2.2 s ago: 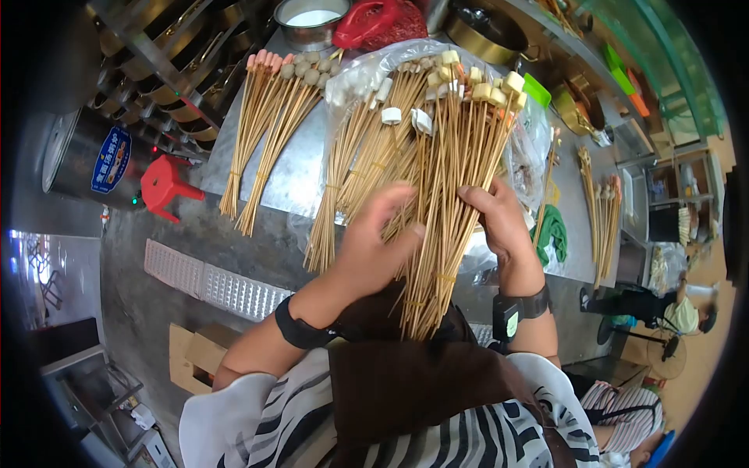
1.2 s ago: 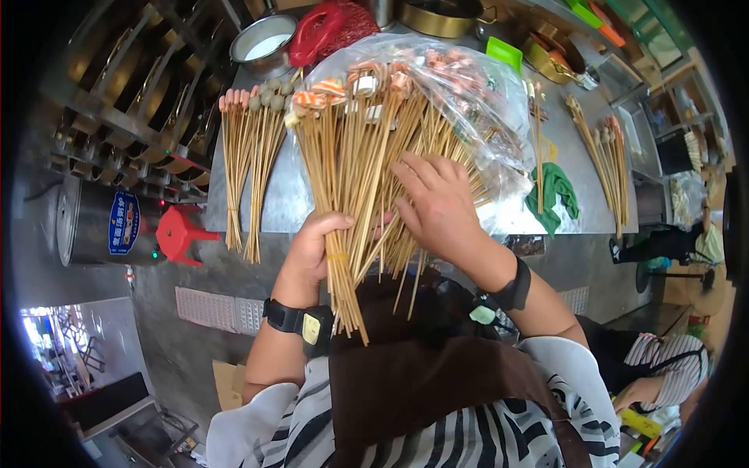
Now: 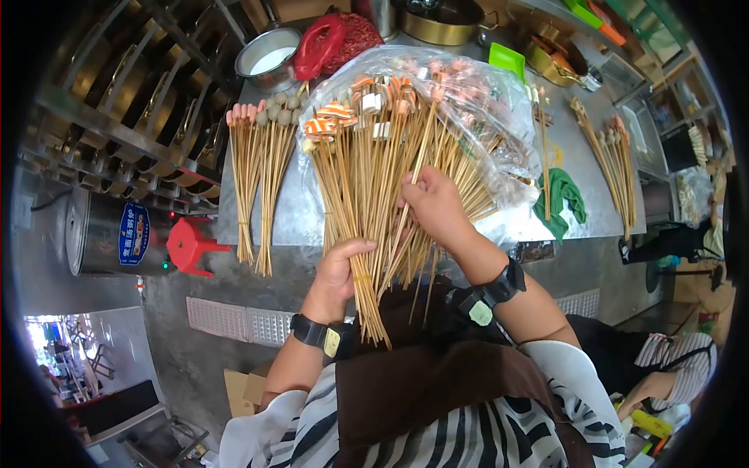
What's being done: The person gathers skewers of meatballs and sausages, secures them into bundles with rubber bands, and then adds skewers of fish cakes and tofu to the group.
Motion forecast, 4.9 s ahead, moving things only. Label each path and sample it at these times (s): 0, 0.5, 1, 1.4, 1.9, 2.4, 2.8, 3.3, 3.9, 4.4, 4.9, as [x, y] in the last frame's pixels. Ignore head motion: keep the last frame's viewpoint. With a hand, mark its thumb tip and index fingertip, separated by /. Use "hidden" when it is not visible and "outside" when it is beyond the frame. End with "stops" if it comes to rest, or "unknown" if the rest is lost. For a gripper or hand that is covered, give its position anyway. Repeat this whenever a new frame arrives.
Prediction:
bundle of orange-striped fish cake skewers: [346, 215] [349, 214] [349, 213] [352, 216] [349, 216] [349, 214] [361, 210] [371, 196] [369, 209] [354, 213] [332, 210]
bundle of white tofu skewers: [377, 199] [376, 201] [376, 201] [376, 203] [375, 203] [377, 202] [385, 212] [399, 194] [389, 197] [380, 201] [363, 200]
pair of pink sausage skewers: [415, 175] [408, 176] [417, 186] [406, 189] [413, 189] [439, 193] [496, 172] [560, 162] [550, 151] stops
left hand: [373, 246]/[391, 219] [372, 248]/[393, 220] [371, 247]/[389, 226] [375, 250]/[393, 220] [371, 249]/[392, 222] [374, 245]/[390, 218] [377, 252]/[390, 224] [388, 250]/[385, 226] [394, 254]/[385, 233] [380, 251]/[377, 225] [340, 233]/[349, 233]
right hand: [403, 187]/[402, 187] [399, 172]/[404, 171] [408, 166]/[409, 171] [398, 166]/[398, 170] [403, 165]/[408, 172] [443, 158]/[438, 162] [534, 125]/[529, 126] [569, 136]/[575, 135] [555, 121]/[564, 115] [414, 242]/[404, 222] [422, 248]/[416, 228]

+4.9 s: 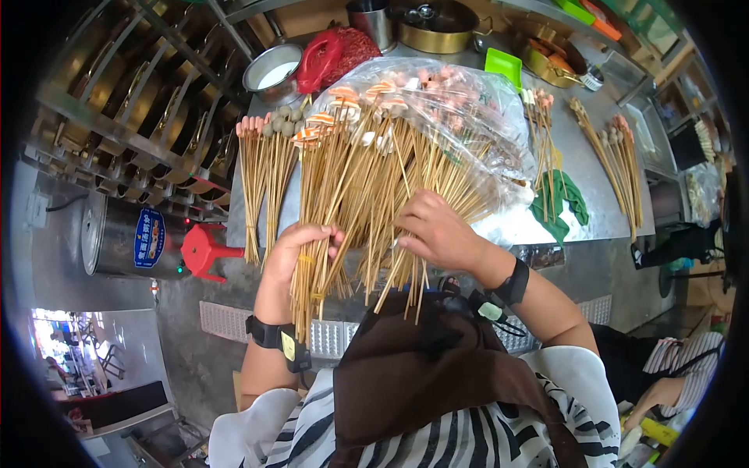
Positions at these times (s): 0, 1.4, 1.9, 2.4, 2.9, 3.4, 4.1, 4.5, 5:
bundle of orange-striped fish cake skewers: [320, 211] [330, 210] [329, 198] [326, 196] [346, 203] [333, 229] [324, 261] [319, 263] [279, 282]
bundle of white tofu skewers: [348, 201] [356, 199] [354, 190] [354, 172] [367, 186] [359, 215] [346, 247] [339, 249] [296, 268]
single white tofu skewer: hidden hidden hidden hidden hidden hidden hidden [417, 201] [440, 168]
clear plastic bag: [447, 112] [447, 112] [447, 112] [447, 112] [447, 112] [447, 112] [447, 95] [431, 91] [431, 91]
left hand: [326, 231]/[335, 231] [333, 226]/[353, 217] [336, 223]/[355, 209] [335, 245]/[345, 218] [355, 236]/[363, 224] [332, 286]/[343, 273] [331, 318]/[339, 308] [325, 320]/[332, 300] [293, 363]/[303, 332]
right hand: [405, 246]/[399, 227] [422, 225]/[425, 218] [366, 210]/[362, 204] [360, 197]/[357, 205] [374, 228]/[378, 224] [411, 148]/[415, 135] [423, 105]/[435, 72] [416, 162]/[414, 160] [434, 109]/[437, 110]

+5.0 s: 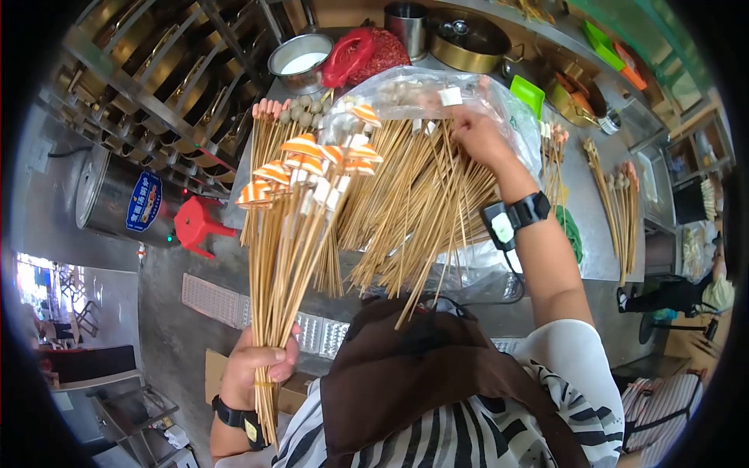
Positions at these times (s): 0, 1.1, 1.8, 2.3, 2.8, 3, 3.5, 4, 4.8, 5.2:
bundle of orange-striped fish cake skewers: [279, 275] [292, 175] [241, 199] [247, 195] [264, 192] [277, 192] [296, 192] [290, 191] [292, 194] [287, 202]
bundle of white tofu skewers: [298, 263] [311, 163] [256, 184] [259, 186] [279, 180] [292, 182] [313, 183] [306, 183] [309, 183] [301, 194]
single white tofu skewer: [452, 187] [324, 122] [265, 155] [271, 153] [291, 155] [305, 156] [326, 155] [320, 156] [323, 157] [315, 167]
single white tofu skewer: hidden hidden [438, 190] [422, 194] [432, 232] [438, 246] [438, 257] [457, 265] [444, 296] [439, 319]
left hand: [282, 358]/[295, 328] [309, 241]/[325, 215] [271, 244]/[274, 239] [273, 241]/[276, 229] [289, 228]/[292, 215] [303, 229]/[306, 212] [318, 228]/[322, 218] [314, 232]/[319, 220] [314, 231]/[322, 220] [308, 234]/[315, 227]
right hand: [457, 129]/[459, 130] [321, 80]/[324, 73] [419, 173]/[426, 173] [385, 182]/[397, 188] [423, 198]/[428, 209] [431, 203]/[437, 214] [420, 227]/[425, 238] [437, 241]/[451, 255] [421, 277]/[436, 294] [419, 317]/[430, 324]

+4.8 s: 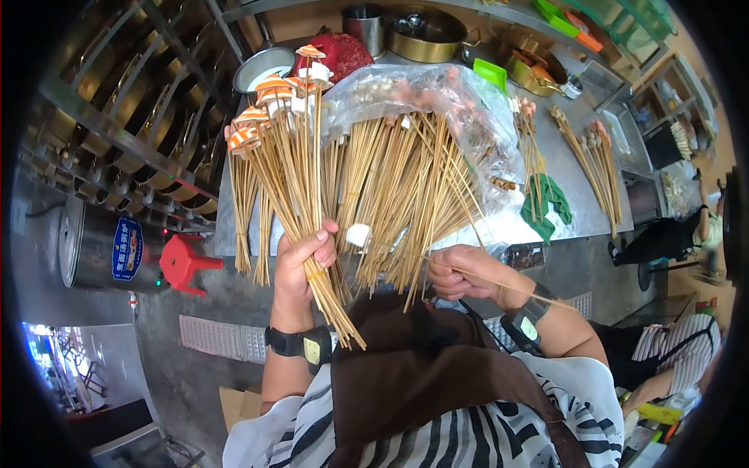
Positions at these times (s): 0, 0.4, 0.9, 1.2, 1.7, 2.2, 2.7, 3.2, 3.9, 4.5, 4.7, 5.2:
bundle of orange-striped fish cake skewers: [293, 201] [287, 211] [265, 203] [286, 191] [257, 222] [250, 223] [242, 227] [201, 216] [249, 125] [412, 162] [400, 159] [402, 160]
bundle of white tofu skewers: [308, 187] [300, 200] [279, 192] [301, 176] [271, 206] [262, 207] [254, 212] [216, 199] [275, 104] [429, 157] [420, 154] [418, 158]
single white tofu skewer: [318, 158] [310, 170] [290, 165] hidden hidden hidden hidden hidden hidden hidden hidden hidden
single white tofu skewer: [462, 273] [460, 298] [453, 173] [322, 172] [280, 195] [269, 197] [261, 201] [222, 185] [290, 84] hidden hidden hidden
single white tofu skewer: hidden hidden hidden hidden [396, 186] [389, 188] [371, 197] [339, 182] [463, 208] [573, 186] [570, 163] [475, 184]
left hand: [321, 234]/[327, 222] [315, 240]/[320, 231] [306, 237]/[312, 233] [330, 233]/[329, 221] [298, 261]/[295, 249] [286, 262]/[284, 249] [281, 269]/[279, 257] [251, 269]/[246, 250] [309, 226]/[295, 188] [432, 198]/[431, 196] [421, 197]/[412, 188] [426, 213]/[419, 206]
right hand: [436, 260]/[454, 273] [440, 301]/[452, 305] [451, 168]/[451, 184] [318, 174]/[319, 185] [399, 168]/[399, 164] [399, 167]/[396, 165] [394, 168]/[392, 166] [382, 155]/[383, 147] [440, 140]/[433, 133] [585, 146]/[577, 133] [582, 139]/[580, 130] [477, 136]/[475, 138]

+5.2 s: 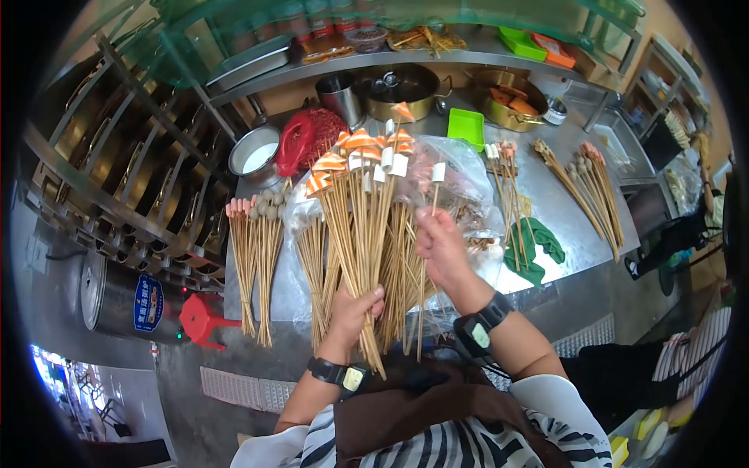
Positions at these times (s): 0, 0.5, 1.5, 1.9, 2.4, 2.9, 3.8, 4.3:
bundle of orange-striped fish cake skewers: [357, 243] [346, 252] [337, 259] [336, 251] [340, 270] [336, 274] [345, 275] [342, 270]
bundle of white tofu skewers: [372, 240] [365, 246] [355, 254] [359, 261] [364, 269] [361, 269] [372, 269] [375, 267]
single white tofu skewer: [426, 257] [407, 240] [404, 250] [389, 254] [392, 274] [392, 277] [392, 283] [430, 279]
left hand: [381, 289]/[377, 283] [380, 306]/[382, 291] [371, 315]/[383, 304] [356, 312]/[377, 306] [354, 304]/[375, 295] [373, 315]/[371, 293] [374, 316]/[379, 292] [359, 296]/[368, 282]
right hand: [423, 212]/[424, 213] [396, 212]/[400, 211] [388, 208]/[384, 204] [359, 221]/[354, 216] [357, 220]/[367, 220] [354, 233]/[364, 227] [357, 253]/[355, 237] [384, 230]/[380, 235]

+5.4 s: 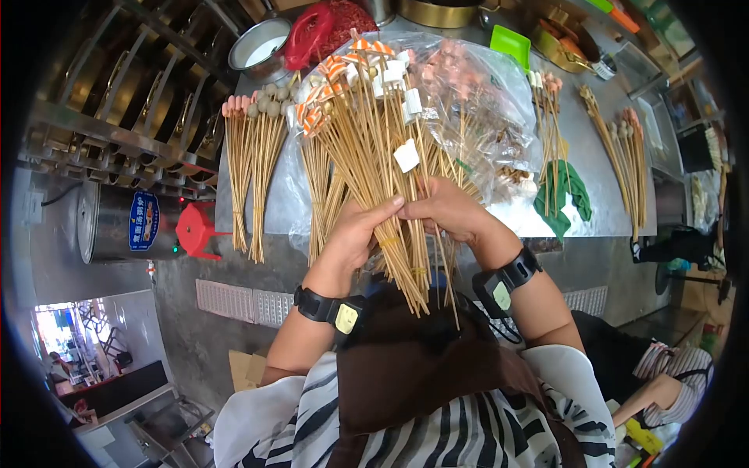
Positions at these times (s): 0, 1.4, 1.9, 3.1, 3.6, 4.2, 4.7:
bundle of orange-striped fish cake skewers: [365, 175] [294, 138] [283, 130] [288, 125] [239, 131] [274, 166] [294, 176]
bundle of white tofu skewers: [404, 187] [422, 131] [480, 115] [431, 102] [550, 122] [587, 166] [595, 174]
single white tofu skewer: [435, 234] [466, 211] [523, 208] hidden hidden [602, 227] [618, 215]
left hand: [399, 197]/[402, 189] [325, 194]/[335, 184] [318, 172]/[320, 161] [317, 159]/[327, 141] [253, 155]/[266, 135] [272, 194]/[291, 173] [297, 211]/[312, 191]
right hand: [401, 213]/[397, 199] [434, 182]/[442, 200] [489, 154]/[483, 162] [463, 181]/[462, 182] [558, 205]/[547, 195] [586, 191]/[588, 191] [598, 179]/[604, 172]

